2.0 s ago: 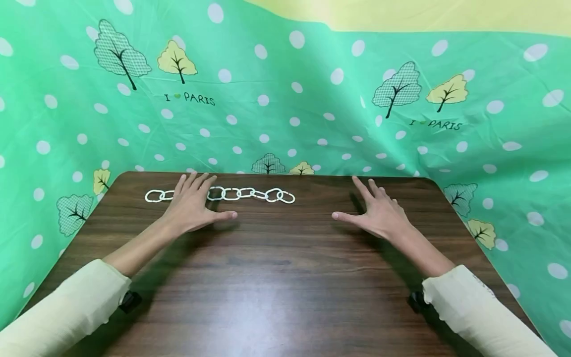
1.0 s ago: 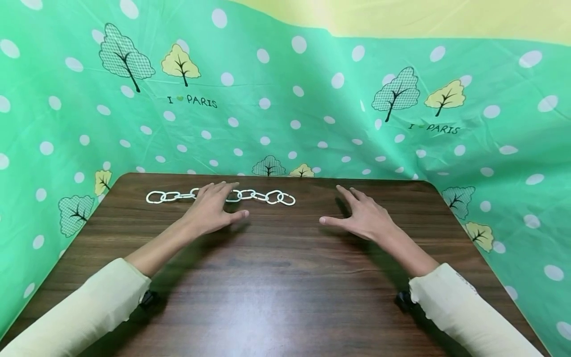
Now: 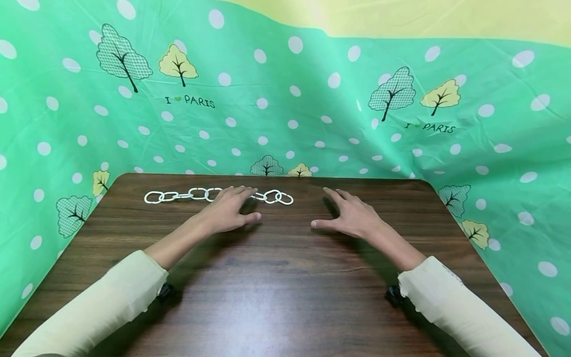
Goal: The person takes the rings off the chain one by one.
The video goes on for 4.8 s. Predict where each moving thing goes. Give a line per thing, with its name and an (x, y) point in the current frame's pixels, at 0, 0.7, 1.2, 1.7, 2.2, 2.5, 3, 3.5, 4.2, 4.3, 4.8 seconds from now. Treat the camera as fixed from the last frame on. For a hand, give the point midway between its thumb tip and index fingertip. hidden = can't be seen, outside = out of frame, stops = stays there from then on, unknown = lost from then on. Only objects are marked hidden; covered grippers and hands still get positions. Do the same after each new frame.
left hand: (265, 202) (272, 203) (279, 206) (283, 207) stops
right hand: (328, 205) (320, 206) (312, 207) (306, 209) (300, 209) (299, 207) (298, 208) (300, 214) stops

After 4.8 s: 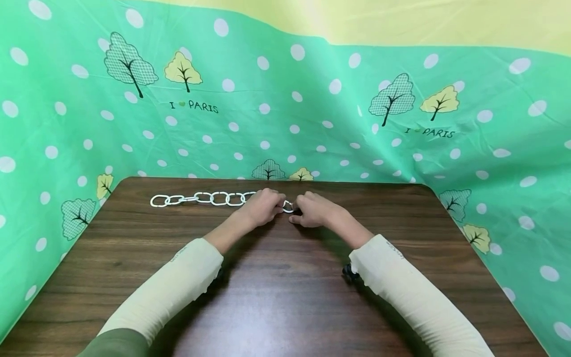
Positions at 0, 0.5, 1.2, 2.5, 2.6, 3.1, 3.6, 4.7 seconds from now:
white plastic ring: (288, 206) (288, 206) (291, 207) (289, 201) (288, 201) (290, 197) (292, 195) (288, 193)
white plastic ring: hidden hidden hidden (276, 207) (276, 207) (279, 203) (279, 201) (280, 195)
right hand: (304, 220) (303, 220) (302, 214) (300, 201) (300, 201) (302, 200) (304, 197) (300, 195)

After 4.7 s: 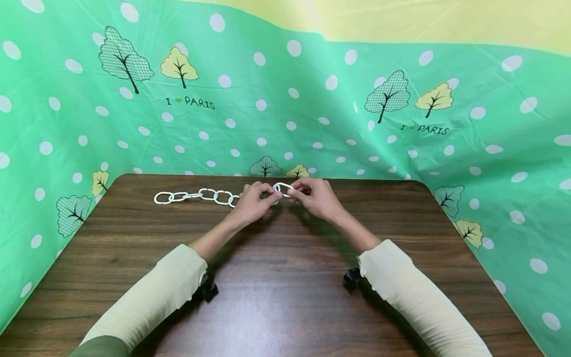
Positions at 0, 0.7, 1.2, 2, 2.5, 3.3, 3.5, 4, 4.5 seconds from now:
white plastic ring: (285, 189) (282, 191) (285, 189) (303, 191) (318, 196) (335, 198) (338, 196) (349, 194) (351, 193)
white plastic ring: (277, 191) (279, 194) (280, 193) (280, 191) (283, 189) (288, 188) stops
right hand: (296, 192) (295, 193) (298, 190) (317, 193) (330, 199) (348, 195) (353, 194) (361, 194) (363, 199)

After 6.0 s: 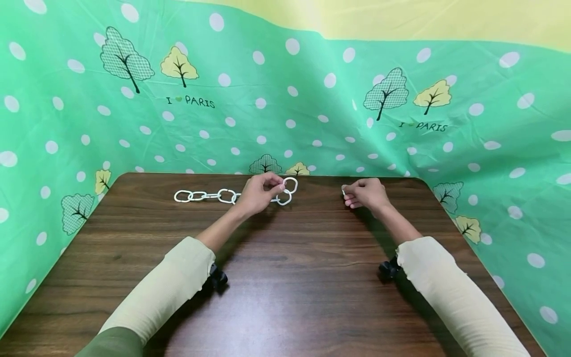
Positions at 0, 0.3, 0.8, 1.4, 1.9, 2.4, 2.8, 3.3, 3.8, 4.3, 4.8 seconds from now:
left hand: (293, 186) (292, 185) (292, 185) (293, 185) (293, 185) (292, 186) (292, 186) (291, 186) (292, 190) (295, 199) (295, 197)
right hand: (353, 189) (343, 187) (332, 187) (318, 185) (307, 185) stops

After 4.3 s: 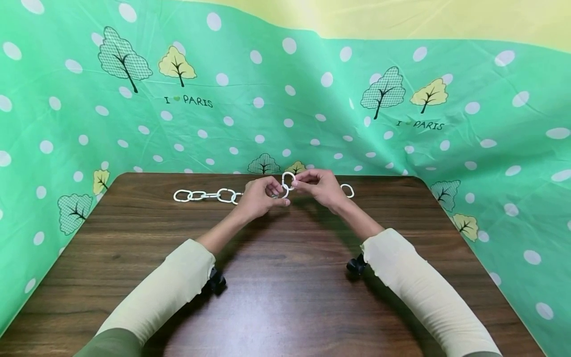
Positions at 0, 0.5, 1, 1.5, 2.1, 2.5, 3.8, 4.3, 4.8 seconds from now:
white plastic ring: (288, 180) (287, 180) (288, 181) (287, 181) (288, 182) (287, 182) (301, 182) (313, 187) (325, 193)
left hand: (294, 198) (293, 196) (292, 191) (291, 187) stops
right hand: (302, 182) (301, 182) (301, 182) (301, 183) (302, 182) (301, 182) (314, 182) (326, 186) (339, 191)

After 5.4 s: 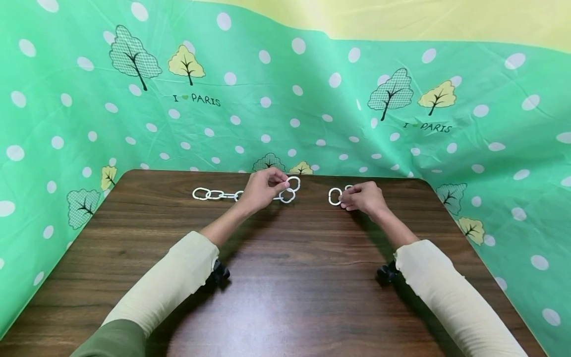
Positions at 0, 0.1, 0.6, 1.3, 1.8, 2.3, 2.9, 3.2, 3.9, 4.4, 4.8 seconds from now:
left hand: (297, 183) (298, 183) (299, 183) (298, 182) (298, 181) (299, 182) (298, 181) (299, 181) (297, 185) (296, 191) (297, 198)
right hand: (350, 197) (351, 198) (353, 198) (356, 196) (345, 192) (330, 190) (312, 179) (307, 180) (307, 179) stops

